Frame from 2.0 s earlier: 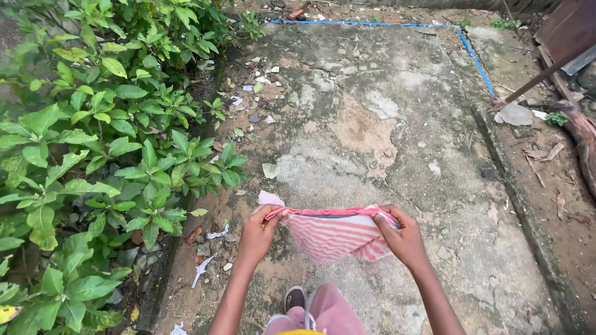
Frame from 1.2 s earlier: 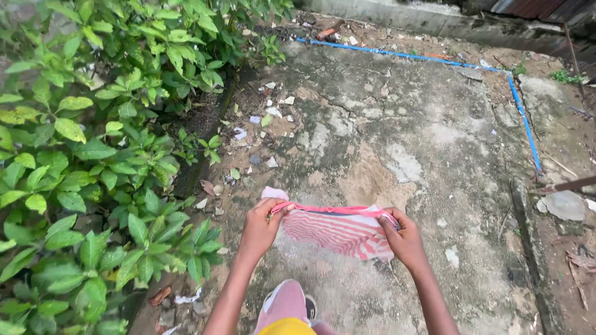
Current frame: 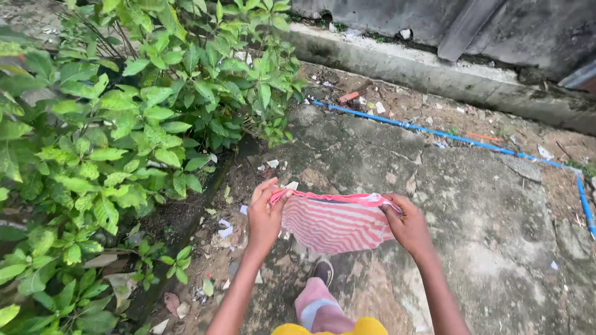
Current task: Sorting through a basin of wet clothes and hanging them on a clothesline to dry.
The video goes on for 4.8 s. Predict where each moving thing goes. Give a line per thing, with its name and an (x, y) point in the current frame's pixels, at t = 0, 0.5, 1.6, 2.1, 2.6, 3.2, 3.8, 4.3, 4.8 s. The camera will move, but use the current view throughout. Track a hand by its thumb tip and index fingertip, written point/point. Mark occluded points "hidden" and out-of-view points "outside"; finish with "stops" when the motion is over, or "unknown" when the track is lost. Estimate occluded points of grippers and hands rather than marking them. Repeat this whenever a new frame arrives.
pink and white striped shirt: (335, 221) (328, 146) (270, 83) (235, 81) (185, 15) (123, 20) (137, 19) (133, 22) (129, 25)
left hand: (287, 197)/(285, 191) (285, 132)/(280, 129) (243, 85)/(239, 80) (217, 86)/(199, 74) (131, 23)/outside (9, 35)/(4, 32) (18, 6)/(14, 1) outside/(24, 38) (36, 4)/(19, 46)
right hand: (383, 207)/(384, 201) (364, 129)/(368, 128) (300, 67)/(295, 65) (256, 37)/(246, 35) outside outside outside outside outside

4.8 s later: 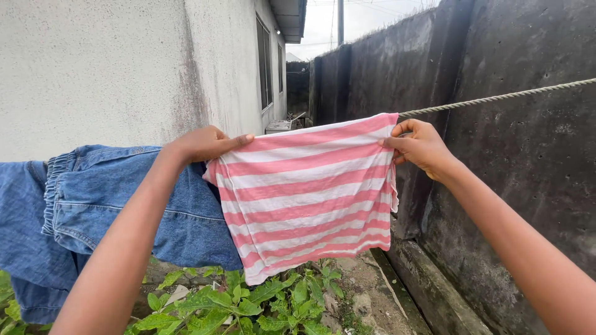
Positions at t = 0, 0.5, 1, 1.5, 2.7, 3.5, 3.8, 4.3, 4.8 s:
pink and white striped shirt: (309, 194) (314, 201) (390, 218) hidden hidden hidden hidden hidden hidden
left hand: (249, 143)/(219, 162) (208, 163)/(206, 151) outside outside unknown
right hand: (382, 140)/(391, 139) (384, 131)/(389, 133) (370, 286)/(358, 270) outside unknown

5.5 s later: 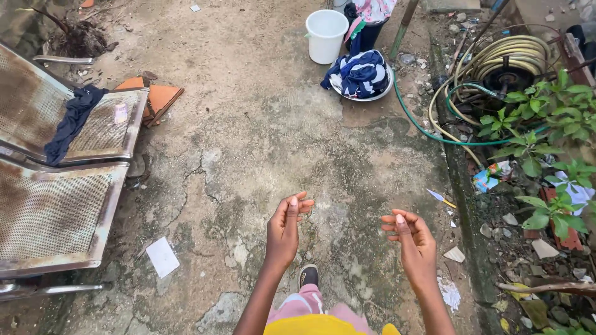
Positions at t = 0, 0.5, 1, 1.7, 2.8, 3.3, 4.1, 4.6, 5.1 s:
navy blue garment with white stripes: (360, 73) (360, 73) (360, 73) (360, 73) (360, 73) (364, 77) (366, 58) (376, 25) outside
left hand: (293, 202)/(304, 195) (313, 106)/(321, 107) (333, 28)/(338, 33) outside (355, 19)/(353, 19) (366, 63)/(361, 58) (369, 44)/(370, 39) (372, 21)/(377, 16) outside
right hand: (401, 220)/(394, 211) (394, 117)/(390, 117) (395, 41)/(392, 43) outside (381, 29)/(383, 29) (370, 63)/(378, 48) (373, 37)/(371, 34) outside outside

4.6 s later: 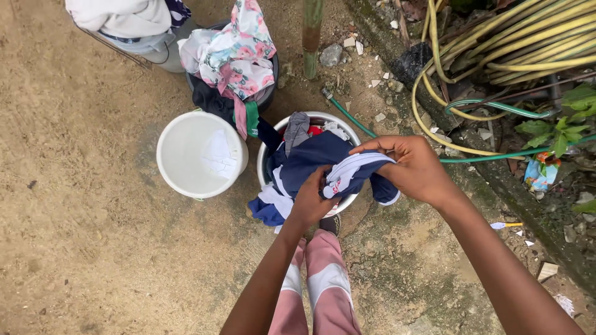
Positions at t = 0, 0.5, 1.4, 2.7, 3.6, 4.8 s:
navy blue garment with white stripes: (333, 167) (394, 159) (426, 158) outside outside outside
left hand: (339, 200)/(332, 167) (360, 171)/(353, 145) (320, 82)/(320, 9) (495, 313)/(502, 301) outside outside
right hand: (372, 169)/(355, 154) (510, 119)/(496, 101) outside/(595, 251) outside outside outside

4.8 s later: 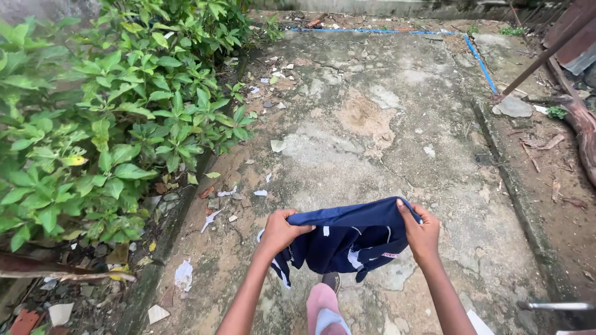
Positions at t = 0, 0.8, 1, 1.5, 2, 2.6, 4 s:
navy blue garment with white stripes: (343, 238) (337, 112) (328, 88) (308, 37) (311, 16) outside outside
left hand: (312, 228)/(303, 227) (305, 84)/(300, 99) (302, 57)/(296, 73) (288, 15)/(281, 30) outside/(288, 8) outside outside
right hand: (401, 201)/(398, 205) (370, 84)/(368, 92) (361, 64)/(361, 68) (337, 27)/(339, 34) outside/(336, 4) outside outside

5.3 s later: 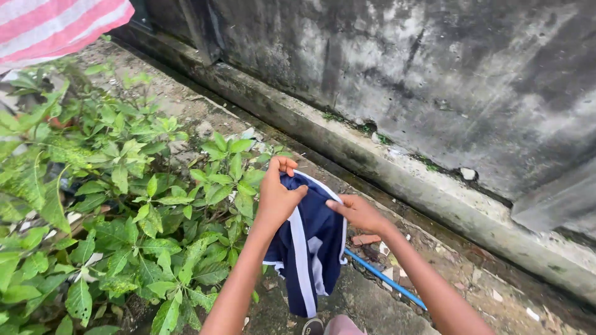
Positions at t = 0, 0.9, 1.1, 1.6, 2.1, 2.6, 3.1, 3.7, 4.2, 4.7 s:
navy blue garment with white stripes: (307, 242) (258, 269) (243, 246) (270, 113) (284, 118) (284, 157) (244, 178) (274, 161) (276, 155) (243, 173)
left hand: (306, 189)/(292, 166) (179, 236)/(173, 223) (119, 210)/(105, 201) outside (114, 20)/outside (188, 73)/(177, 69) (261, 115)/(235, 58) (251, 69)/(236, 62) outside outside
right hand: (328, 206)/(325, 212) (293, 199)/(292, 192) (291, 153)/(297, 144) outside outside outside (302, 7)/outside outside (339, 19)/outside (162, 110)/(196, 86)

